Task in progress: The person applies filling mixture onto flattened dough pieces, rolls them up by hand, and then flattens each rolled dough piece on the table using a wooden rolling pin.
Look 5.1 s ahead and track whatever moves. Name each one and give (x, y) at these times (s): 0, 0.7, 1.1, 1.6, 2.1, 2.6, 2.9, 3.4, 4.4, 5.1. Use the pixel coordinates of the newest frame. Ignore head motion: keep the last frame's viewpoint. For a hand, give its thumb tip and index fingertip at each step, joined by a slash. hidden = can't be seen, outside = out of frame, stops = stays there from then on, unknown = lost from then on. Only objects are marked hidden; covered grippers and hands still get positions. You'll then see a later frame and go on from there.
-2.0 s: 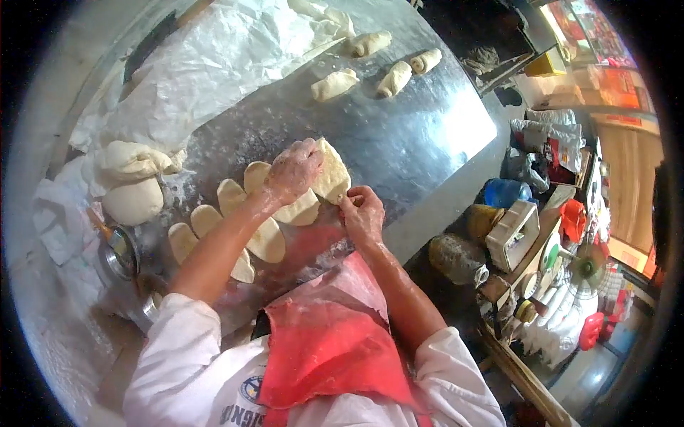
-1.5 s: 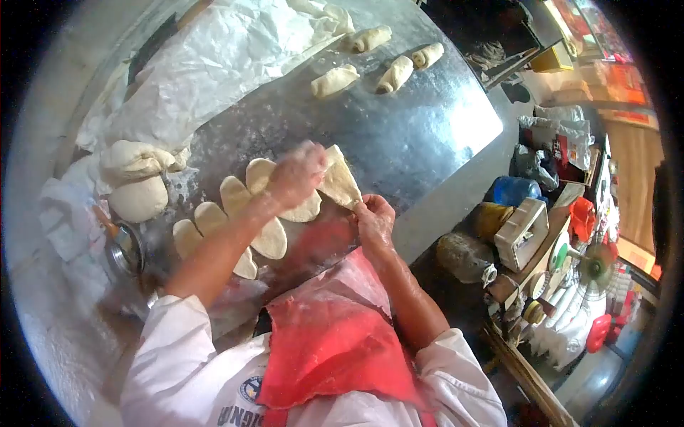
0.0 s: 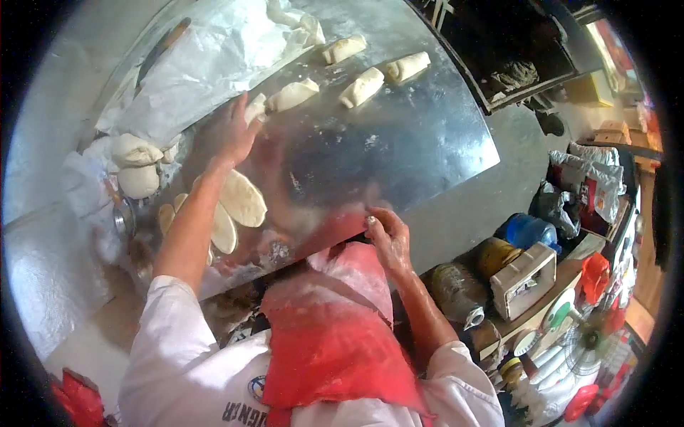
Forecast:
oval dough piece: (242, 197) (242, 196) (248, 200) (257, 210) (254, 200) (288, 156) (300, 135) (287, 137) stops
oval dough piece: (220, 224) (220, 224) (220, 224) (220, 224) (220, 224) (220, 224) (220, 224) (217, 215) (222, 225) (232, 249)
left hand: (254, 121)/(243, 100) (227, 176)/(225, 167) (230, 192)/(228, 182) (247, 222)/(244, 202) (257, 211)/(250, 185) (296, 166)/(290, 135) (313, 146)/(296, 114) (205, 178)/(203, 169) (213, 216)/(209, 203) (231, 254)/(228, 233)
right hand: (370, 219)/(367, 212) (261, 223)/(278, 215) (259, 219)/(269, 217) (268, 228)/(270, 228) (255, 227)/(262, 207) (345, 238)/(344, 229) (340, 233)/(339, 224) (244, 246)/(252, 235) (237, 246)/(243, 242) (239, 260)/(241, 254)

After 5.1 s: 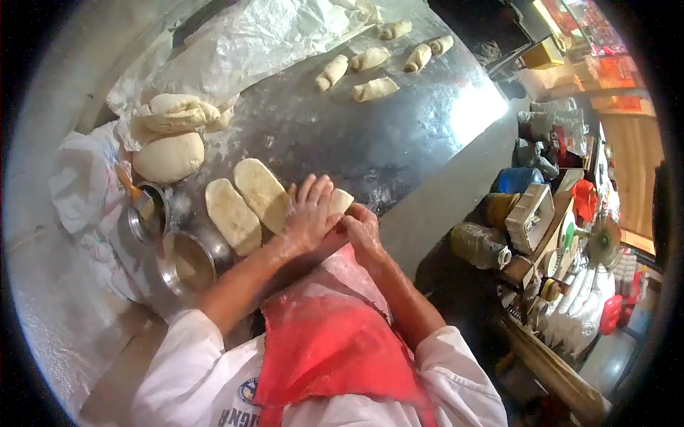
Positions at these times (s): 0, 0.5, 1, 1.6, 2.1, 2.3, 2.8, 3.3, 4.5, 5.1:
oval dough piece: (332, 203) (302, 112) (288, 97) (285, 103) stops
oval dough piece: (264, 194) (264, 194) (264, 194) (271, 201) (274, 205) (281, 211) (285, 217) (307, 184) (339, 122) (339, 122)
left hand: (332, 209)/(332, 181) (311, 129)/(295, 102) (298, 109)/(282, 87) (255, 173)/(251, 173) (264, 192)/(263, 184) (276, 210)/(274, 197) (285, 229)/(285, 207) (304, 204)/(308, 177) (213, 188)/(210, 178) (226, 205)/(224, 194)
right hand: (341, 214)/(337, 210) (377, 192)/(368, 180) (384, 193)/(377, 187) (298, 226)/(303, 216) (292, 229)/(298, 228) (297, 230)/(300, 231) (314, 244)/(314, 243) (344, 254)/(342, 253) (279, 250)/(281, 240) (249, 250)/(251, 248)

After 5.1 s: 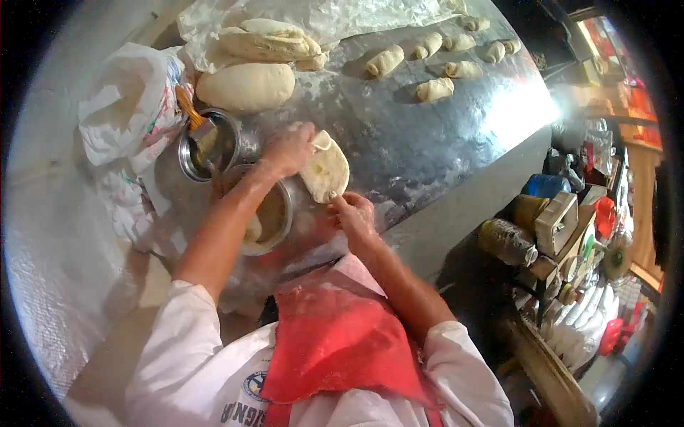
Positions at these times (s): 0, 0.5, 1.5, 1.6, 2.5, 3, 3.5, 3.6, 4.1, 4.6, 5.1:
oval dough piece: (324, 168) (345, 181) (391, 125) (391, 126) (382, 129) (382, 129) (382, 129) (382, 129) (385, 118) (351, 115) (319, 81)
left hand: (311, 146)/(308, 135) (343, 186)/(339, 171) (395, 144)/(395, 109) (393, 139)/(392, 109) (320, 226)/(323, 222) (254, 231)/(261, 220) (242, 241)/(259, 241) (300, 239)/(304, 234) (388, 138)/(384, 110) (353, 119)/(337, 96) (491, 84)/(487, 56)
right hand: (334, 196)/(332, 196) (354, 201)/(354, 204) (436, 238)/(431, 227) (448, 243)/(443, 235) (466, 235)/(462, 229) (435, 240)/(433, 234) (445, 265)/(445, 262) (450, 269)/(449, 269) (486, 274)/(485, 275) (524, 225)/(520, 228) (536, 173)/(533, 176)

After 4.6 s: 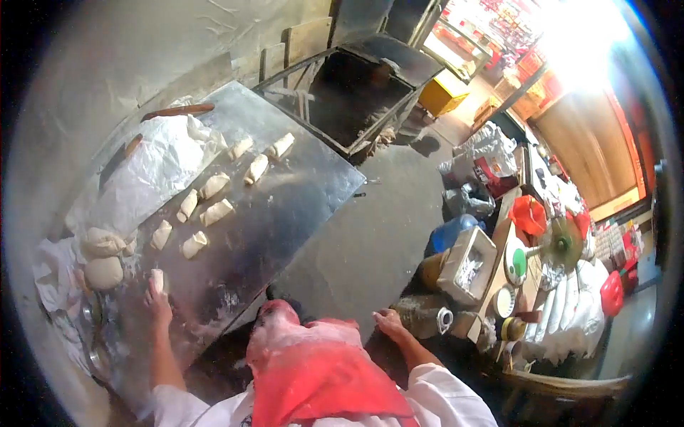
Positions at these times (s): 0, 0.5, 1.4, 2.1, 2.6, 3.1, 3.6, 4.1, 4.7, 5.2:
wooden rolling pin: (178, 111) (178, 111) (178, 111) (178, 111) (178, 117) (177, 113) (271, 106) (292, 146) (299, 146) (298, 150)
oval dough piece: (217, 212) (213, 211) (164, 258) stops
oval dough piece: (157, 283) (131, 270) stops
rolled dough piece: (240, 147) (240, 147) (240, 147) (215, 162) (170, 209) stops
rolled dough piece: (256, 169) (256, 169) (258, 167) (194, 241) (193, 246) stops
rolled dough piece: (281, 145) (281, 145) (280, 152) (226, 180) (184, 223) (184, 223) (184, 223) (190, 217) (229, 177) (254, 175)
left hand: (153, 287)/(138, 274) (239, 212)/(227, 188) (262, 171)/(253, 160) (196, 228)/(175, 224) (239, 191)/(223, 182) (244, 125)/(226, 124) (264, 160)/(248, 152) (195, 224)/(178, 215) (234, 179)/(230, 167) (260, 183)/(256, 167)
right hand: (374, 314)/(378, 316) (359, 258)/(363, 261) (294, 155)/(277, 137) (221, 161)/(207, 157) (202, 124)/(194, 113) (201, 117)/(197, 108) (285, 123)/(284, 120) (323, 159)/(318, 144) stops

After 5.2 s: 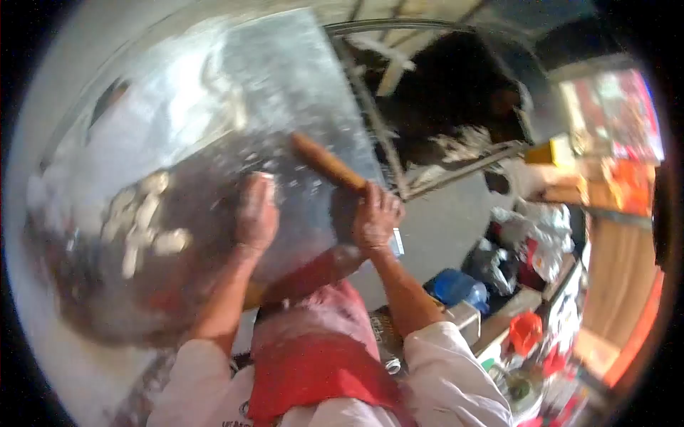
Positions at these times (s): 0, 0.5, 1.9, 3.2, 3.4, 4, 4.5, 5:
wooden rolling pin: (340, 173) (338, 178) (270, 182) (248, 131) stops
rolled dough piece: (262, 188) (268, 215) (264, 208) (265, 199) (267, 203) (267, 208) (270, 208) (274, 211)
left hand: (267, 201)/(268, 179) (275, 185)/(260, 163) (241, 149)/(224, 126) (258, 181)/(251, 163) (258, 186)/(262, 178) (258, 225)/(257, 213) (259, 218)/(250, 213) (307, 197)/(290, 168)
right hand: (364, 204)/(371, 184) (371, 213)/(375, 191) (295, 194)/(288, 172) (275, 212)/(294, 188) (273, 211)/(295, 185) (278, 207)/(285, 210) (279, 210)/(284, 199) (281, 142)/(275, 123)

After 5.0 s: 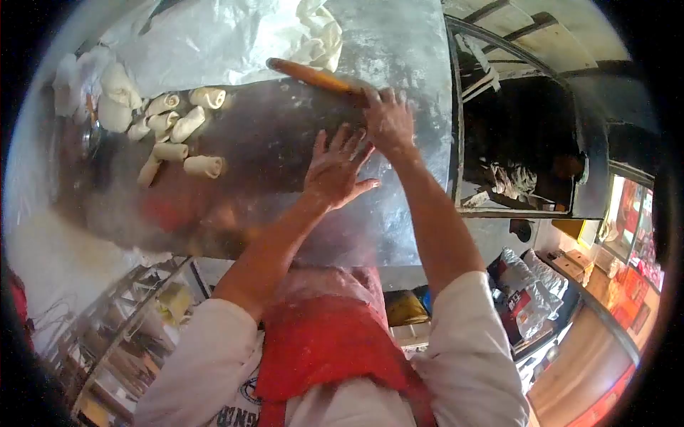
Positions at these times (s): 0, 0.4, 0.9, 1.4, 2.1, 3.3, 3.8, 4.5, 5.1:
wooden rolling pin: (333, 83) (399, 151) (403, 151) (359, 195) (336, 161) (335, 218) (345, 235) (322, 197) (324, 164)
rolled dough piece: (334, 177) (336, 180) (339, 185) (327, 172) (327, 172) (329, 167) (312, 177) stops
left hand: (377, 178)/(371, 142) (376, 181)/(372, 138) (372, 173)/(363, 129) (296, 149)/(281, 118) (322, 142)/(305, 101) (320, 153)/(305, 128) (326, 199)/(331, 183) (301, 173)/(282, 138) (302, 140)/(276, 106)
right hand: (371, 112)/(372, 90) (422, 190)/(435, 172) (423, 186)/(436, 166) (403, 222)/(410, 201) (357, 147)/(374, 113) (374, 222)/(368, 208) (379, 248)/(376, 230) (343, 199)/(364, 162) (347, 150)/(364, 120)

